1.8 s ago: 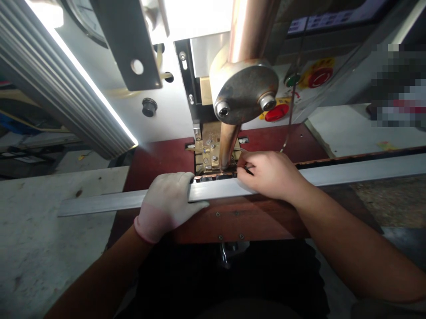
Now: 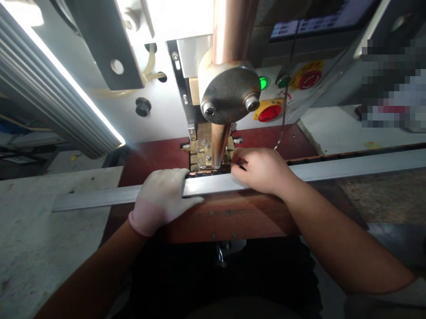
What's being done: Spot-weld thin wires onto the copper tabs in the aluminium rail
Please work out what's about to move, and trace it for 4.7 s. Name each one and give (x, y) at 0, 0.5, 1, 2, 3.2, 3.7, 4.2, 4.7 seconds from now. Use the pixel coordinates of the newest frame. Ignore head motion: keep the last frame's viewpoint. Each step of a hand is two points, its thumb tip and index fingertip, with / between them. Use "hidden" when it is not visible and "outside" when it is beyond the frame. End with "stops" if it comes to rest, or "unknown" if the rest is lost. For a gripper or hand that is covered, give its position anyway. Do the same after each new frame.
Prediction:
long aluminium rail with copper tabs: (228, 183) (228, 183) (227, 183) (228, 188) (228, 197) stops
thin copper-coloured wire: (280, 136) (287, 138) (282, 139) (289, 131) (276, 143) stops
left hand: (203, 196)/(189, 179) (204, 197)/(189, 178) (198, 198)/(188, 178) (190, 203)/(178, 182) (203, 202)/(190, 183) (205, 204)/(189, 181) (196, 204)/(200, 181) (196, 203)/(200, 180)
right hand: (235, 164)/(235, 165) (235, 164)/(236, 166) (237, 164)/(236, 166) (243, 162)/(244, 164) (230, 174)/(227, 176) (237, 176)/(237, 178) (229, 174)/(228, 177) (234, 176)/(234, 180)

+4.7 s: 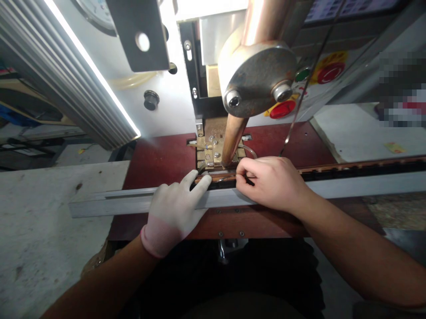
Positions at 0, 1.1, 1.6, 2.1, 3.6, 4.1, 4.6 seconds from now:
thin copper-coloured wire: (288, 139) (275, 140) (277, 140) (285, 139) (282, 140) (280, 140) (287, 140)
right hand: (242, 174)/(243, 178) (246, 176)/(248, 183) (246, 176)/(247, 180) (250, 173)/(254, 177) (247, 174)/(250, 178) (243, 172)/(242, 174) (242, 173)/(240, 175)

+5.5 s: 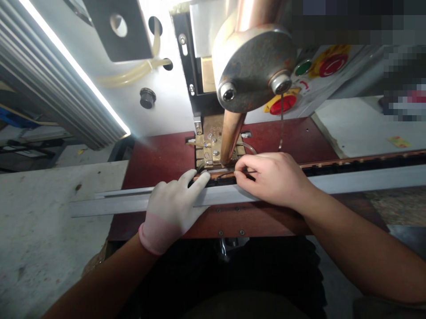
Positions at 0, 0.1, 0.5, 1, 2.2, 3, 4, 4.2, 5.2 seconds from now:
thin copper-coloured wire: (282, 137) (284, 138) (288, 138) (292, 137) (289, 138) (291, 139) (291, 139) (293, 139) (289, 140)

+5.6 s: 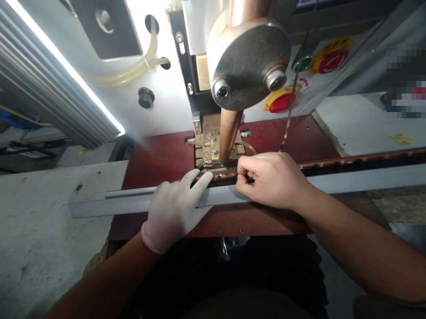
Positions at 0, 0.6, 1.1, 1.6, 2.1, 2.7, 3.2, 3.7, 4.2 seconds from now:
long aluminium rail with copper tabs: (231, 193) (232, 192) (231, 185) (234, 179) (235, 178) (238, 178) stops
thin copper-coloured wire: (285, 137) (282, 136) (295, 133) (298, 128) (294, 128) (295, 128) (286, 126) (296, 129) (291, 127)
left hand: (209, 199)/(209, 173) (209, 199)/(208, 172) (212, 196)/(192, 175) (213, 194)/(195, 172) (204, 193)/(188, 169) (193, 195)/(181, 169) stops
right hand: (244, 174)/(248, 179) (248, 175)/(251, 179) (245, 168)/(246, 171) (245, 161)/(245, 165) (243, 162)/(244, 165) (243, 161)/(245, 163) (242, 160)/(243, 163) stops

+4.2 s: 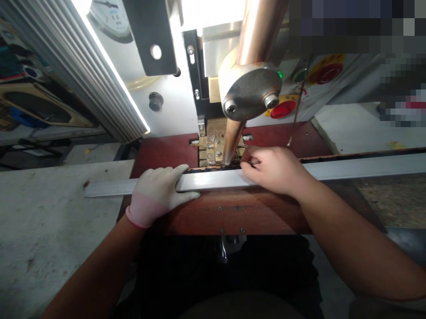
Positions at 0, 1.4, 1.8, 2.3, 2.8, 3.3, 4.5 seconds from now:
long aluminium rail with copper tabs: (241, 178) (243, 180) (245, 179) (245, 190) (245, 192) stops
thin copper-coloured wire: (292, 133) (293, 133) (284, 131) (299, 125) (282, 135) (281, 139) (283, 139)
left hand: (199, 194)/(186, 170) (164, 194)/(159, 174) (193, 194)/(187, 170) (198, 200)/(189, 176) (206, 200)/(194, 176) (211, 197)/(208, 175) (213, 198)/(207, 176)
right hand: (246, 163)/(245, 164) (243, 164)/(247, 169) (246, 164)/(246, 167) (253, 164)/(254, 169) (238, 170)/(236, 172) (238, 171)/(238, 175) (239, 174)/(237, 176)

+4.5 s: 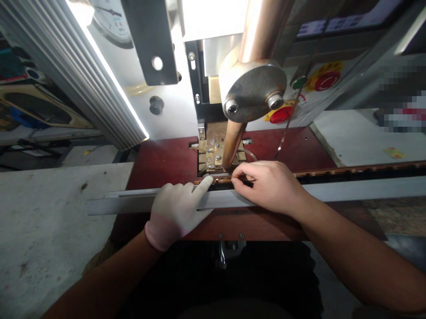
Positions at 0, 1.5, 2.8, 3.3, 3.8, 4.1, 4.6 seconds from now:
long aluminium rail with copper tabs: (244, 198) (243, 192) (245, 182) (250, 181) (249, 188) (251, 190) (251, 192)
thin copper-coloured wire: (281, 144) (283, 143) (287, 135) (288, 136) (288, 137) (293, 135) (304, 131)
left hand: (211, 202)/(206, 180) (214, 200)/(197, 182) (216, 195)/(205, 175) (202, 197)/(187, 179) (201, 201)/(184, 193) (206, 202)/(187, 194) (207, 203)/(188, 195)
right hand: (238, 178)/(235, 180) (240, 176)/(240, 179) (242, 166)/(243, 170) (242, 166)/(241, 168) (245, 169)/(245, 172) (247, 166)/(252, 172) (254, 162)/(255, 168)

